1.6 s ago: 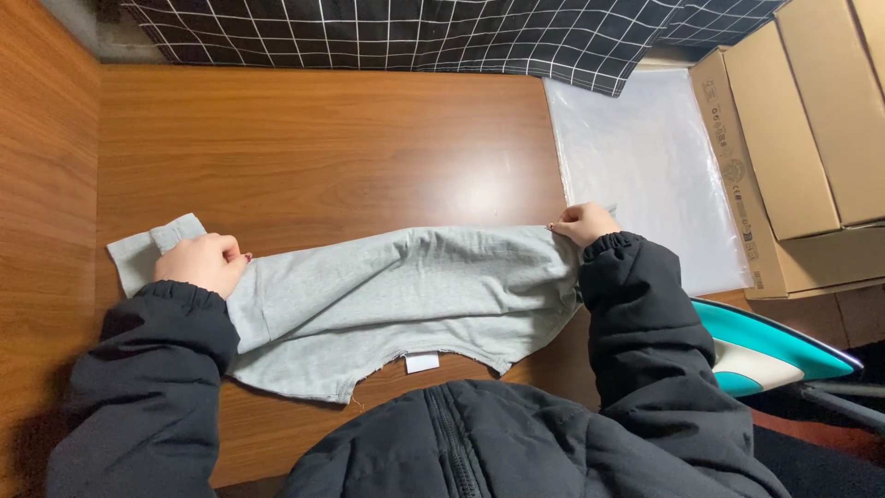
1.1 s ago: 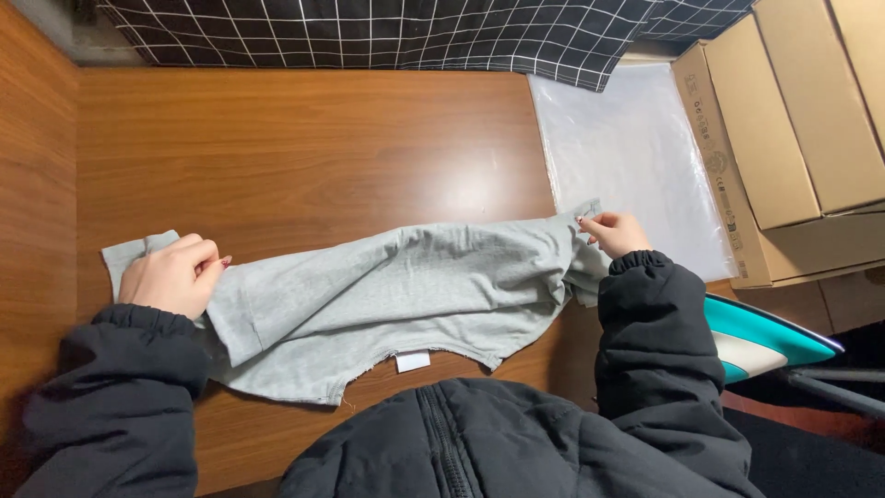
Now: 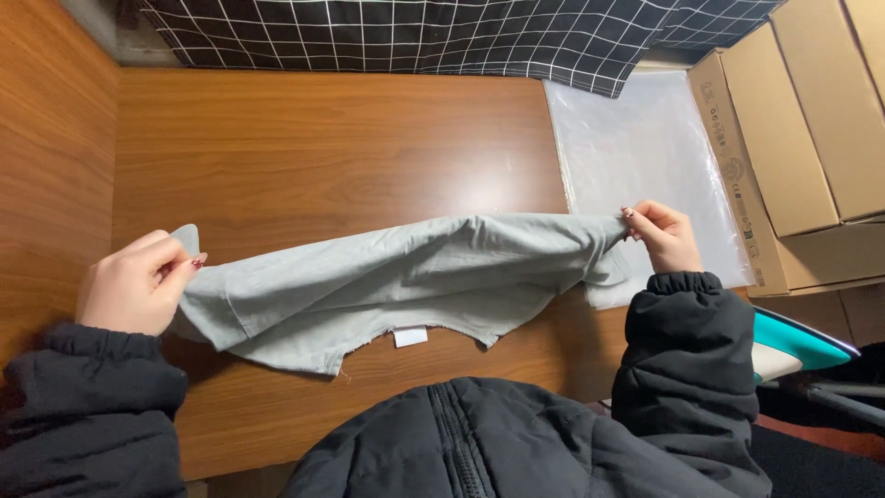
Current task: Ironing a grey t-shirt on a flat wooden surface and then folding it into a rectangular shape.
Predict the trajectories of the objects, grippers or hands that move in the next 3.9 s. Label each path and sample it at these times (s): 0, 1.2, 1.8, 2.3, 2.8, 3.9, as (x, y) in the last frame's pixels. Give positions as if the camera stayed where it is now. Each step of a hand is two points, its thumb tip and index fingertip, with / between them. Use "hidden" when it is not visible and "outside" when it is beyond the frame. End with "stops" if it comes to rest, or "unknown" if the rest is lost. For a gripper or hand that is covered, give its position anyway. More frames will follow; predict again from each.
grey t-shirt: (408, 281) (385, 208) (368, 182) (381, 203) (384, 244) (387, 262)
left hand: (193, 257)/(165, 285) (142, 124)/(129, 166) (242, 154)/(226, 151) (279, 338)/(292, 311) (269, 424)/(292, 402) (354, 392)/(339, 348)
right hand: (626, 212)/(627, 227) (604, 110)/(604, 124) (535, 142)/(537, 138) (514, 295)/(507, 278) (544, 362)/(542, 361) (474, 356)/(480, 312)

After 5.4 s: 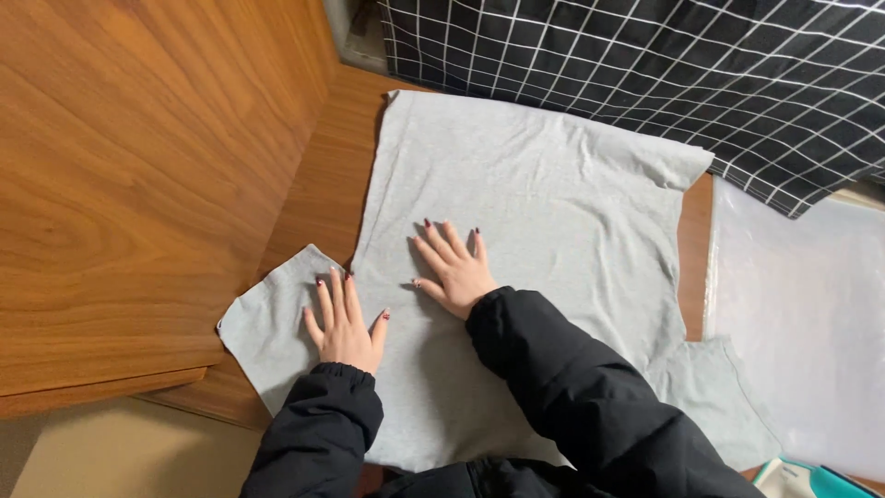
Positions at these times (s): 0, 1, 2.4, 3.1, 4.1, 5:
left hand: (388, 314)/(349, 278) (378, 302)/(339, 271) (472, 304)/(467, 263) (448, 235)/(430, 198) (485, 220)/(479, 180) (425, 263)/(416, 221)
right hand: (414, 284)/(415, 239) (456, 227)/(468, 187) (585, 320)/(602, 286) (621, 255)/(646, 231) (579, 239)/(603, 208) (527, 329)/(558, 297)

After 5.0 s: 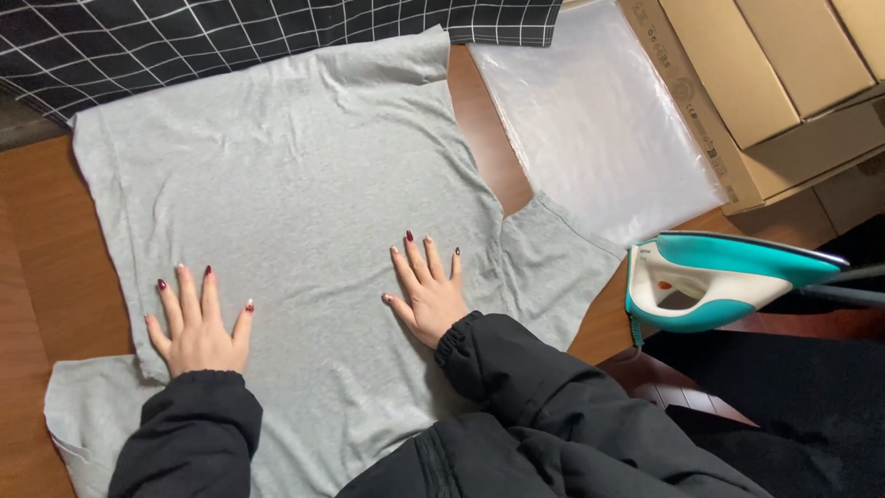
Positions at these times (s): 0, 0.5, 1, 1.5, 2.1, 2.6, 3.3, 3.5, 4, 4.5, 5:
teal and white iron: (719, 279) (719, 279) (719, 279) (719, 279) (713, 277) (630, 316) (576, 342) (581, 350) (532, 335) (552, 321) (519, 338)
left hand: (247, 307)/(207, 272) (230, 311)/(194, 275) (417, 345)/(396, 299) (455, 329)/(435, 285) (484, 319)/(469, 278) (480, 313)/(470, 274) (467, 315)/(459, 276) (467, 317)/(459, 277) (465, 317)/(457, 278) (462, 320)/(454, 280) (457, 317)/(453, 280)
right hand: (385, 296)/(392, 249) (495, 315)/(518, 277) (508, 337)/(526, 302) (725, 365)/(823, 374) (657, 296)/(664, 306) (656, 303)/(650, 321) (569, 301)/(580, 324) (571, 313)/(586, 337) (529, 298)/(531, 318) (557, 280)/(562, 293) (517, 307)/(528, 315)

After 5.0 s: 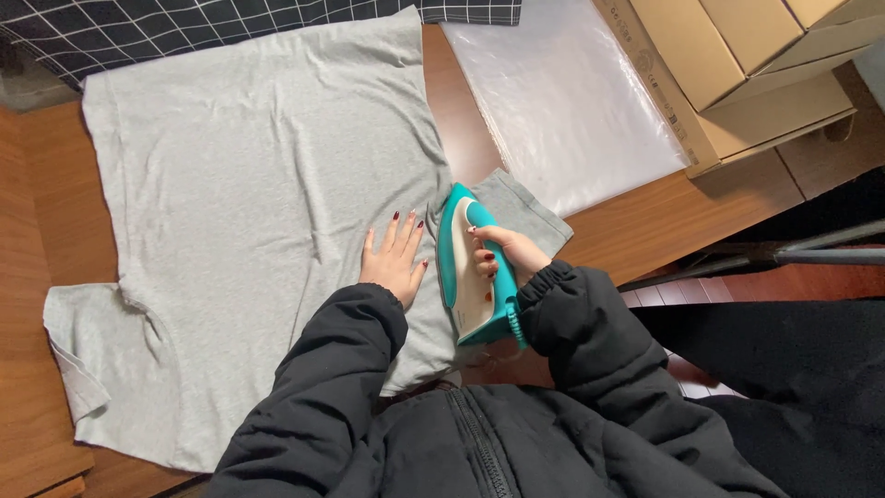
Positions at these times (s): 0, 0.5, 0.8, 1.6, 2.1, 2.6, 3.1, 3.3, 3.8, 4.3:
teal and white iron: (476, 268) (494, 271) (484, 269) (488, 263) (489, 276) (505, 248) (499, 265) (519, 248) (496, 276) (510, 287)
right hand: (469, 232)/(480, 241) (485, 239)/(495, 249) (479, 231)/(489, 241) (485, 222)/(493, 232) (492, 240)/(498, 250) (508, 206)/(515, 218) (506, 220)/(514, 232) (529, 205)/(534, 221) (511, 232)/(515, 248) (531, 244)/(530, 261)

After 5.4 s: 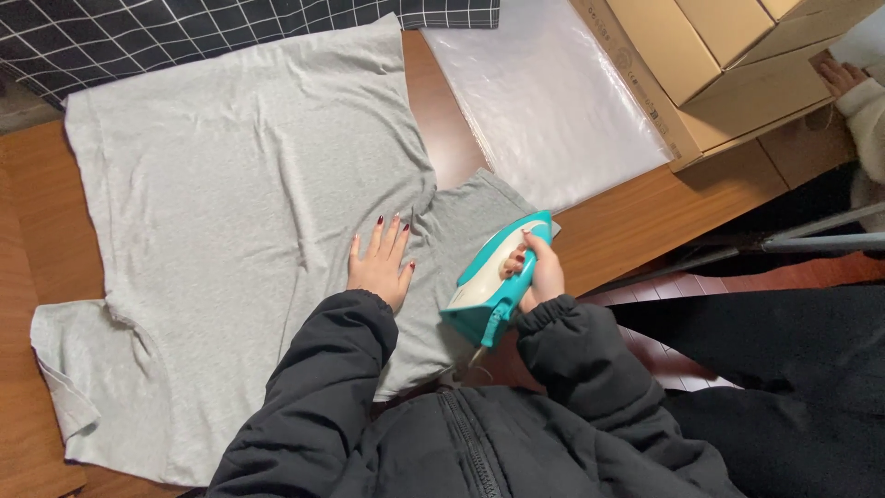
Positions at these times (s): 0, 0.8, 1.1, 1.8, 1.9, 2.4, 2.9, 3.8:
teal and white iron: (499, 279) (498, 276) (527, 269) (472, 289) (473, 288) (504, 270) (494, 255) (497, 247)
right hand: (521, 232)/(522, 248) (520, 229)/(521, 246) (550, 225)/(549, 243) (491, 232)/(480, 247) (493, 231)/(483, 248) (514, 220)/(516, 239) (506, 203)/(510, 219) (502, 194)/(508, 209)

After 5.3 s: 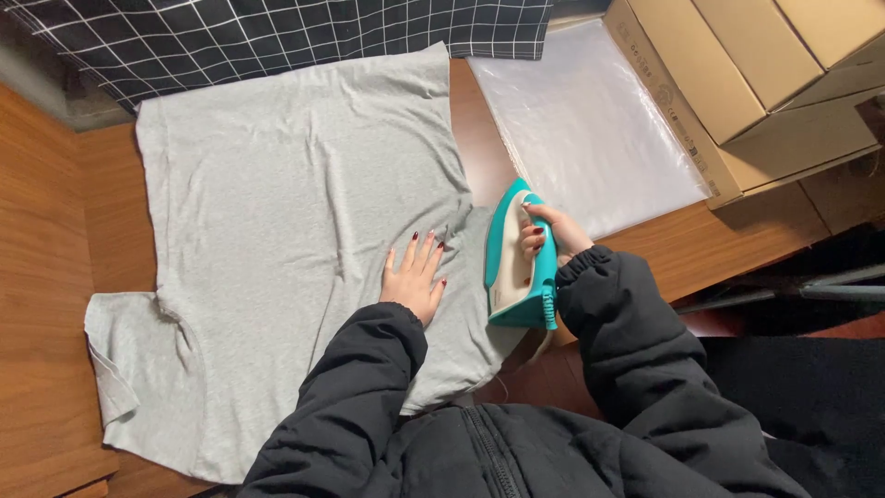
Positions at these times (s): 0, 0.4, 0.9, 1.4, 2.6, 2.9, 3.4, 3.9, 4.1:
teal and white iron: (520, 257) (495, 295) (517, 255) (503, 288) (526, 263) (497, 305) (528, 282) (519, 287) (530, 280)
right hand: (522, 206)/(530, 220) (484, 251)/(494, 267) (520, 201)/(524, 218) (502, 238)/(505, 257) (532, 209)/(536, 230) (497, 255)/(500, 274) (535, 230)/(538, 252) (535, 230)/(535, 250) (543, 228)/(546, 249)

